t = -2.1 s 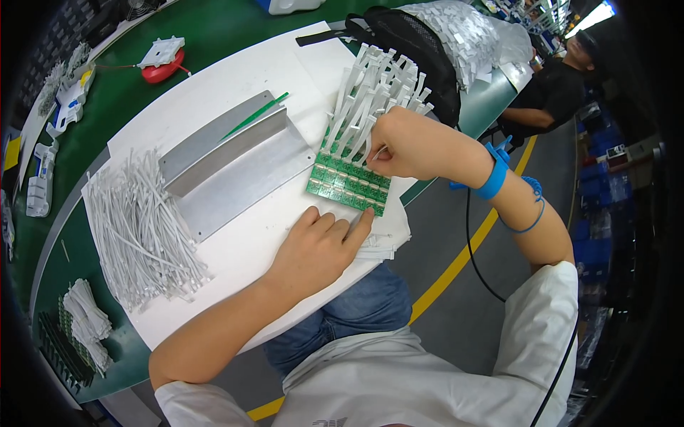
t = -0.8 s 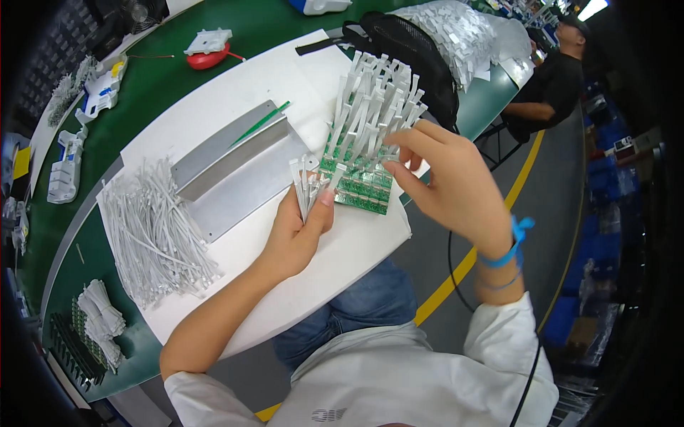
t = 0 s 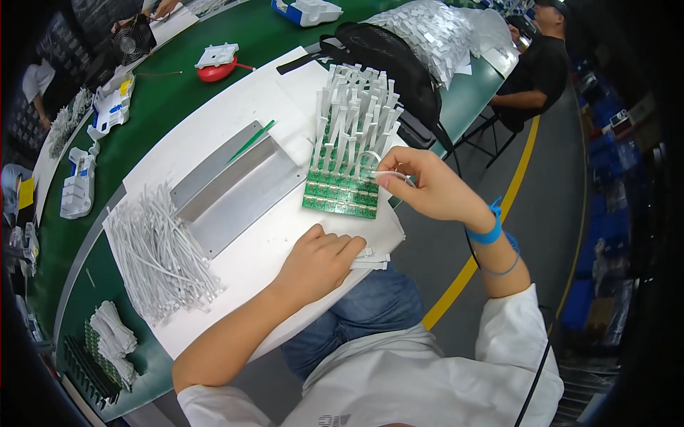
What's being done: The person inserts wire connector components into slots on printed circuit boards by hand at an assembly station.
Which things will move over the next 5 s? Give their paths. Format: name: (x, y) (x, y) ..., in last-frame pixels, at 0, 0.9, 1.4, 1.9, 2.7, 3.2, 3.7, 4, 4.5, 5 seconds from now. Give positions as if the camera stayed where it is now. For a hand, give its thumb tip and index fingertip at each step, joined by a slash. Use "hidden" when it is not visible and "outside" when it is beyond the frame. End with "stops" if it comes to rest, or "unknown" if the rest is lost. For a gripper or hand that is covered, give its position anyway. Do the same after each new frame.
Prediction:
bunch of white connector wires: (367, 259) (339, 258) (333, 252) (338, 255) (335, 254) (337, 255) (344, 244) (347, 240) (282, 203) (286, 205)
white connector wire: (387, 173) (340, 161) (334, 157) (336, 160) (336, 161) (340, 174) (345, 162) (349, 159) hidden hidden
left hand: (342, 268)/(356, 247) (318, 263)/(326, 246) (315, 251)/(317, 245) (317, 261)/(325, 243) (316, 256)/(321, 246) (319, 253)/(322, 246) (324, 242)/(329, 235) (328, 242)/(334, 231) (299, 203)/(320, 216) (297, 194)/(319, 210)
right hand: (379, 177)/(379, 181) (348, 180)/(354, 176) (336, 177)/(342, 169) (341, 177)/(344, 169) (346, 175)/(348, 171) (347, 177)/(347, 174) (348, 165)/(350, 165) (351, 163)/(350, 163) (334, 192)/(338, 179) (334, 203)/(342, 194)

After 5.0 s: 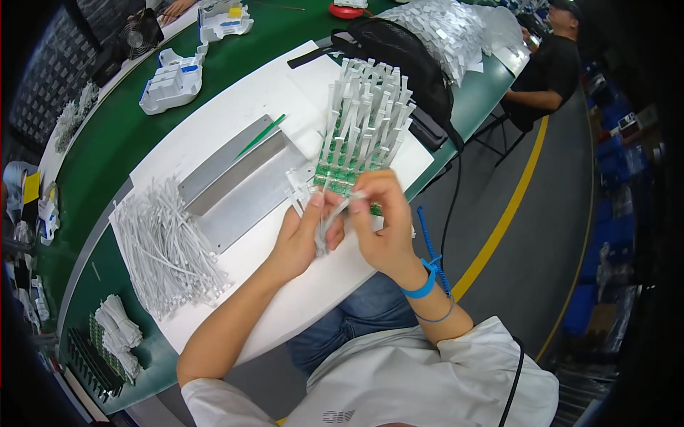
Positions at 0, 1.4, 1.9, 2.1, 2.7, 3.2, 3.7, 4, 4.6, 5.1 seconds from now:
bunch of white connector wires: (306, 203) (358, 235) (359, 232) (360, 231) (359, 229) (357, 228) (362, 262) (330, 267) (330, 203) (385, 246)
white connector wire: (335, 213) (394, 169) (392, 163) (392, 164) (392, 160) (388, 159) (409, 191) hidden hidden hidden
white connector wire: hidden hidden hidden hidden hidden hidden hidden (361, 262) (405, 201) (389, 168)
left hand: (318, 191)/(339, 208) (345, 246)/(356, 202) (344, 244)/(356, 200) (345, 243)/(357, 199) (344, 242)/(355, 197) (342, 241)/(354, 195) (367, 268)/(359, 242) (354, 269)/(364, 285) (352, 201)/(372, 223) (367, 252)/(375, 227)
right hand: (356, 202)/(366, 193) (395, 174)/(396, 171) (395, 170)/(392, 164) (394, 173)/(392, 167) (392, 170)/(388, 163) (392, 167)/(391, 160) (406, 202)/(401, 194) (409, 272)/(421, 251) (421, 190)/(414, 178) (398, 172)/(404, 170)

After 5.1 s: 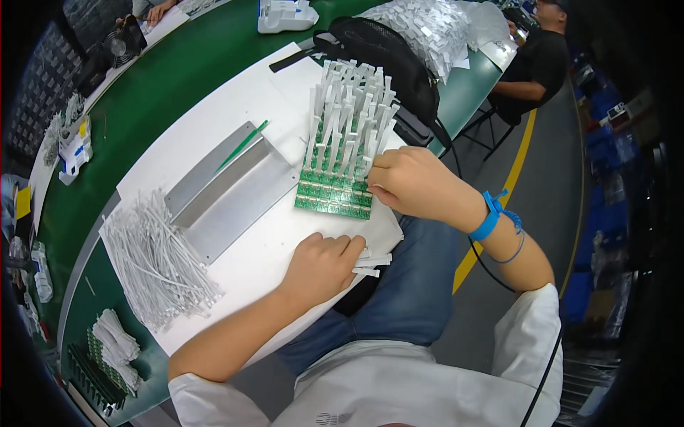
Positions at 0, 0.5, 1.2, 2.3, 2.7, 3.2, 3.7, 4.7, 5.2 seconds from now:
bunch of white connector wires: (369, 262) (355, 247) (357, 249) (297, 214) (303, 221) (302, 221) (277, 214) (344, 261) (340, 253)
white connector wire: hidden hidden hidden hidden hidden (326, 221) (381, 215) (362, 196) (357, 192)
left hand: (351, 268)/(357, 243) (343, 256)/(352, 205) (345, 258)/(356, 212) (316, 214)/(323, 220) (310, 228)/(328, 239) (315, 219)/(331, 234) (291, 214)/(309, 223) (337, 269)/(341, 225) (332, 262)/(338, 220)
right hand: (379, 188)/(384, 185) (370, 189)/(374, 184) (377, 192)/(380, 190) (382, 187)/(382, 171) (325, 223)/(325, 209) (332, 233)/(325, 214) (386, 208)/(374, 202) (364, 199)/(367, 195) (359, 196)/(360, 190)

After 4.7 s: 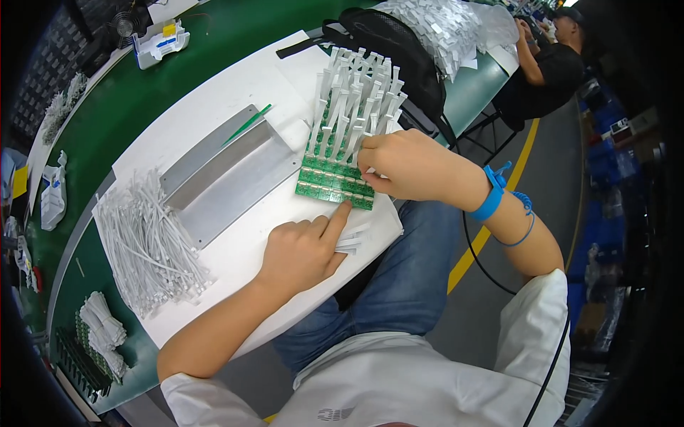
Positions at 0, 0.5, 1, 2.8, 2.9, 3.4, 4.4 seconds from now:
bunch of white connector wires: (347, 243) (343, 234) (338, 232) (339, 234) (341, 234) (348, 237) (316, 197)
white connector wire: (372, 172) (365, 169) (354, 170) (358, 162) (360, 162) (367, 167) hidden
left hand: (339, 253)/(347, 202) (334, 245)/(344, 197) (328, 241)/(339, 196) (327, 241)/(337, 198) (329, 241)/(339, 197) (336, 246)/(349, 200) (329, 187)/(355, 201)
right hand: (373, 176)/(377, 171) (367, 172)/(369, 166) (362, 170)/(367, 166) (358, 169)/(358, 167) (360, 168)/(360, 167) (372, 170)/(371, 168) (352, 193)/(352, 174)

